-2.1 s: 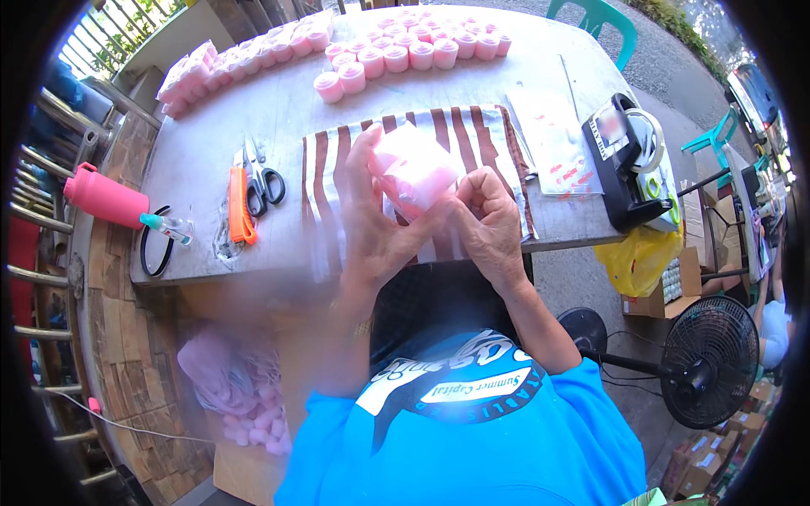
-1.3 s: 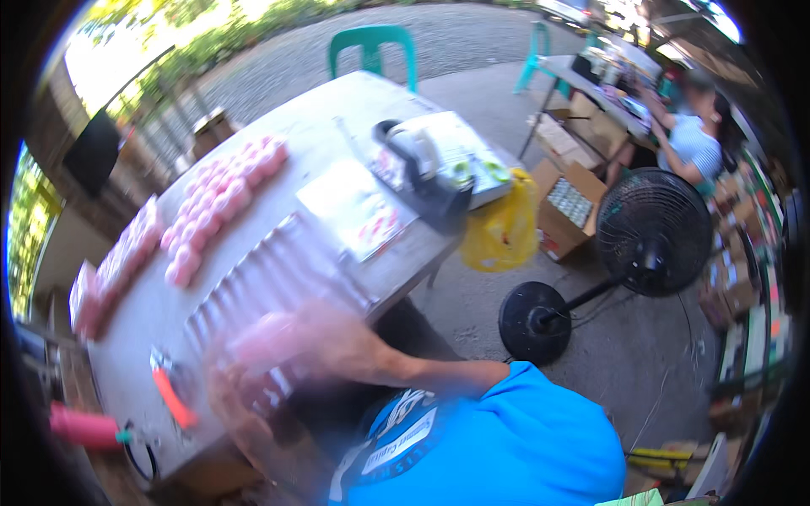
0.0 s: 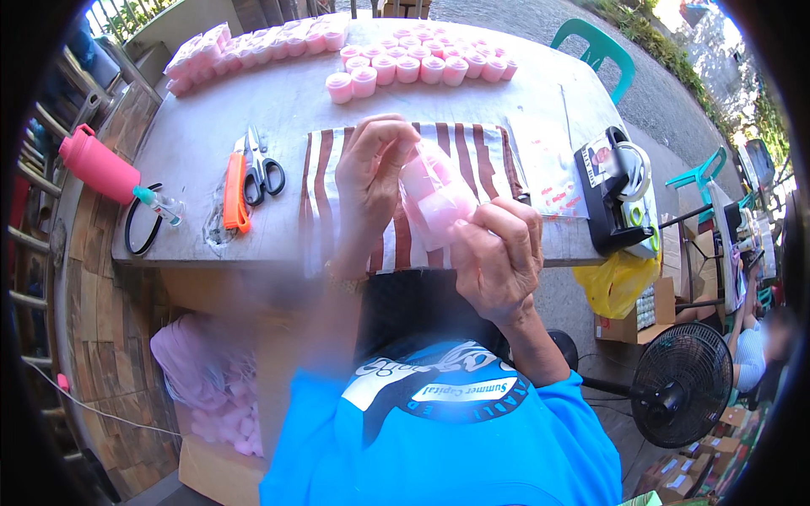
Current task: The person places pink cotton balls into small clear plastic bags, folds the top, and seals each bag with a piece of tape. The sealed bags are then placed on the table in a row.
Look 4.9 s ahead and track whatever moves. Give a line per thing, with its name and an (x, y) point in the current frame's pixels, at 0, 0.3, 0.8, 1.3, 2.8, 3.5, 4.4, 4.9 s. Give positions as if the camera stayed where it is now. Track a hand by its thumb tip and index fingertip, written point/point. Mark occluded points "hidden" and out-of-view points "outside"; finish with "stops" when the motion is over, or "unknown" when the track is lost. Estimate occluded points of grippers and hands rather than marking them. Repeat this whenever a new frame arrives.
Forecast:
filled clear bag of pink cups: (434, 196) (434, 195) (430, 193) (426, 196) (417, 199) (418, 206) (432, 197) (434, 196)
piece of clear tape: hidden hidden hidden hidden (637, 216) (641, 271) (624, 282) (474, 185)
left hand: (409, 143)/(410, 138) (411, 141)/(416, 137) (440, 237)/(414, 152) (435, 229)/(440, 174) (407, 190)/(392, 145) (407, 187)/(392, 141) (432, 194)/(409, 151) (463, 209)/(412, 160)
right hand: (450, 235)/(461, 223) (459, 235)/(457, 194) (450, 232)/(440, 214) (451, 227)/(447, 205) (641, 220)/(644, 215) (640, 272)/(648, 254) (620, 283)/(634, 249) (481, 197)/(496, 117)

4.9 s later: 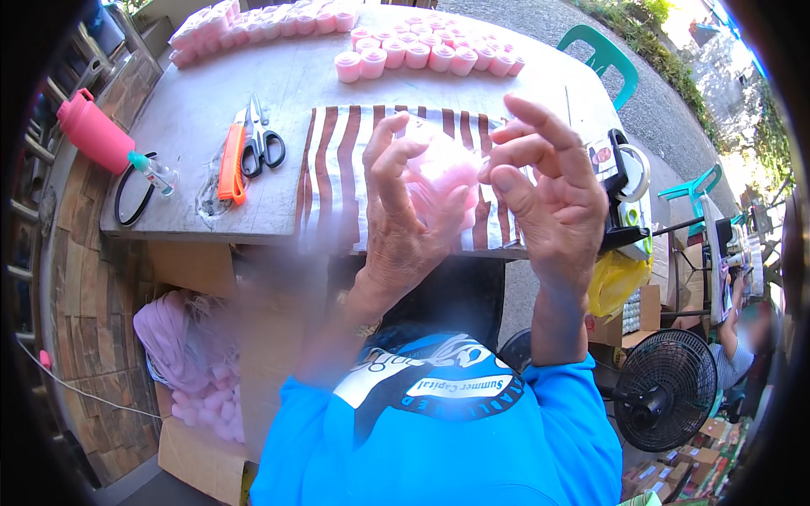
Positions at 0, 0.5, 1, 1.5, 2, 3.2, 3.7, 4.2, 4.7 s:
piece of clear tape: (485, 166) (475, 196) (470, 196) hidden hidden hidden hidden hidden hidden
left hand: (466, 192)/(421, 139) (466, 193)/(448, 155) (468, 199)/(445, 155) (459, 205)/(446, 158) (450, 222)/(456, 160) (451, 213)/(441, 148) (462, 187)/(450, 133) (418, 175)/(418, 132) (418, 188)/(427, 140)
right hand: (490, 178)/(511, 102) (473, 206)/(489, 154) (458, 204)/(483, 175) (483, 235)/(477, 220) (484, 222)/(481, 201) (460, 199)/(459, 179) (458, 197)/(468, 177) (443, 215)/(448, 185) (604, 246)/(628, 244)

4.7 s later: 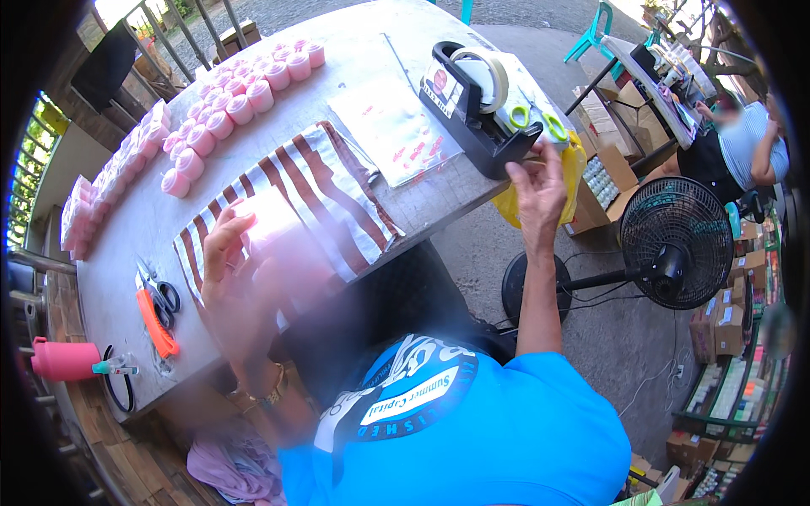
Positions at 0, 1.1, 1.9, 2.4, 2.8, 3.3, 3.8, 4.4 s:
filled clear bag of pink cups: (281, 243) (284, 238) (273, 245) (274, 237) (261, 244) (267, 240) (278, 236) (258, 237)
black tape dispenser: (473, 111) (457, 98) (449, 97) stops
piece of clear tape: hidden (483, 90) (494, 135) (392, 195) (275, 247) (283, 244) hidden hidden
left hand: (263, 263)/(243, 218) (270, 253)/(247, 220) (258, 254)/(232, 221) (268, 254)/(233, 228) (286, 244)/(212, 233) (270, 248)/(239, 228) (276, 233)/(240, 219) (261, 246)/(205, 225)
right hand: (508, 165)/(535, 143) (479, 93)/(488, 77) (496, 144)/(502, 113) (413, 193)/(400, 129) (279, 251)/(260, 182) (287, 249)/(274, 194) (312, 216)/(311, 197) (343, 237)/(337, 228)

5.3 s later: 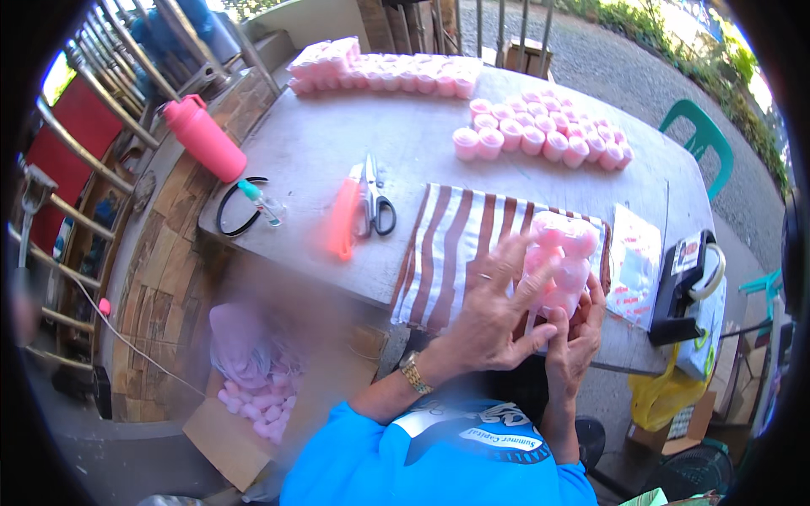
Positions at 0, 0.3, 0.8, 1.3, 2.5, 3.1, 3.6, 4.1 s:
filled clear bag of pink cups: (559, 263) (553, 254) (547, 256) (377, 32) (363, 54) stops
clear plastic bag: hidden hidden hidden hidden (631, 261) (635, 243) (678, 213) (573, 213)
left hand: (553, 336)/(551, 250) (561, 310)/(546, 246) (535, 297)/(541, 247) (397, 47)/(375, 24) (437, 147)/(445, 132) (463, 220)/(470, 210) (520, 250)/(527, 242) (557, 297)/(563, 261)
right hand: (553, 306)/(589, 272) (557, 310)/(566, 278) (564, 316)/(563, 293) (564, 324)/(558, 311) (618, 290)/(616, 275) (634, 254)/(640, 245) (679, 221)/(682, 226) (604, 239)/(594, 224)

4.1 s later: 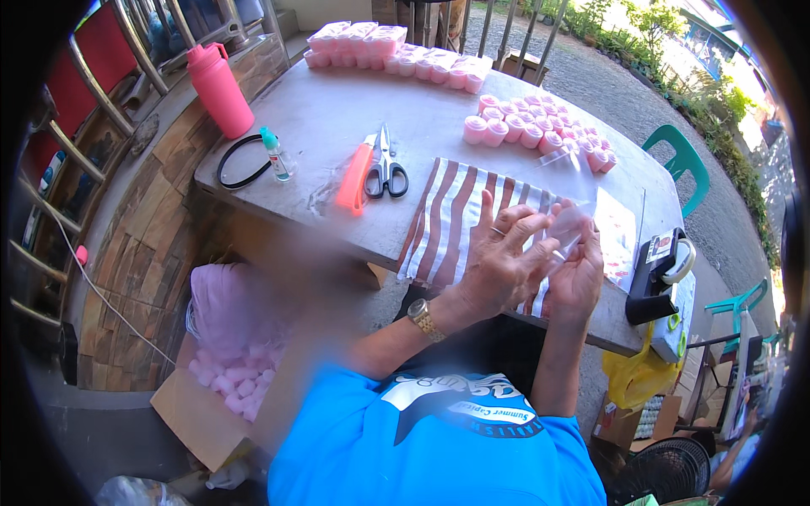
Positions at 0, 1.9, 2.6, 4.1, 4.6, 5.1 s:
clear plastic bag: (567, 196) (524, 238) (488, 207) (509, 227) (492, 205) (490, 189)
small pink cup: (475, 129) (475, 129) (475, 129) (536, 277) (531, 253) (524, 229)
left hand: (552, 266)/(560, 231) (504, 265)/(501, 269) (495, 255)/(492, 251) (508, 256)/(508, 247) (518, 254)/(525, 233) (497, 248)/(520, 213)
right hand: (590, 224)/(582, 211) (573, 286)/(576, 261) (516, 262)/(517, 250) (531, 288)/(551, 260) (525, 263)/(539, 243) (522, 233)/(537, 227)

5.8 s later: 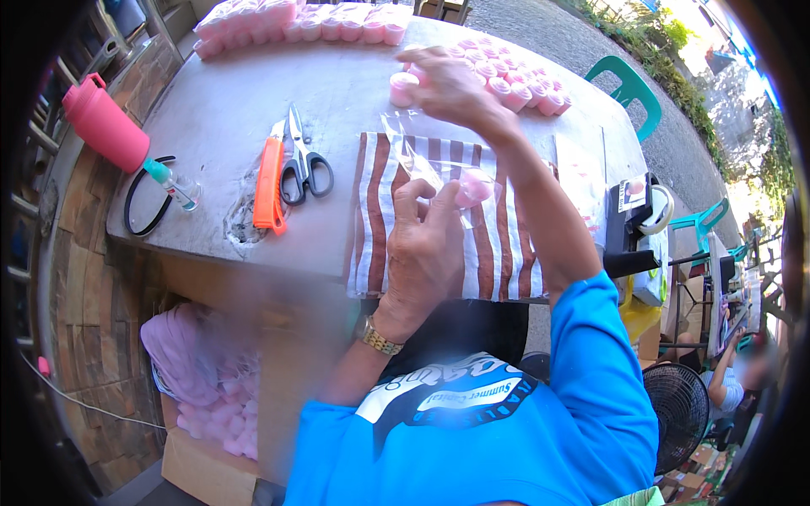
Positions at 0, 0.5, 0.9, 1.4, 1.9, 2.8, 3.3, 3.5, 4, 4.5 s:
clear plastic bag: (430, 158) (434, 158) (439, 156) (446, 142) (415, 151) stops
small pink cup: (473, 187) (477, 187) (469, 182) (465, 166) (449, 162) (455, 165) (448, 159) (448, 158) (442, 148) (440, 143)
small pink cup: (404, 89) (493, 213) (457, 209) (442, 187) (427, 188) (431, 187) (431, 180) (432, 181) (424, 169) (421, 168)
small pink cup: (516, 97) (516, 97) (516, 97) (516, 97) (516, 97) (480, 209) (471, 197) (466, 188) (458, 171) (455, 170)
small pink cup: (534, 95) (534, 95) (534, 95) (534, 95) (534, 95) (534, 95) (534, 95) (534, 95) (521, 94) (512, 104)
left hand: (450, 213)/(454, 182) (451, 216)/(454, 182) (435, 203)/(432, 191) (436, 199)/(426, 188) (430, 223)/(423, 215) (449, 205)/(458, 175) (448, 206)/(456, 179) (453, 206)/(459, 180) (428, 212)/(430, 167) (426, 204)/(425, 180)
right hand: (413, 83)/(405, 62) (497, 224)/(504, 189) (463, 219)/(467, 204) (448, 199)/(457, 183) (458, 203)/(455, 178) (471, 219)/(485, 191) (463, 202)/(482, 178) (461, 193)/(474, 179) (507, 98)/(514, 82) (506, 101)/(509, 88)

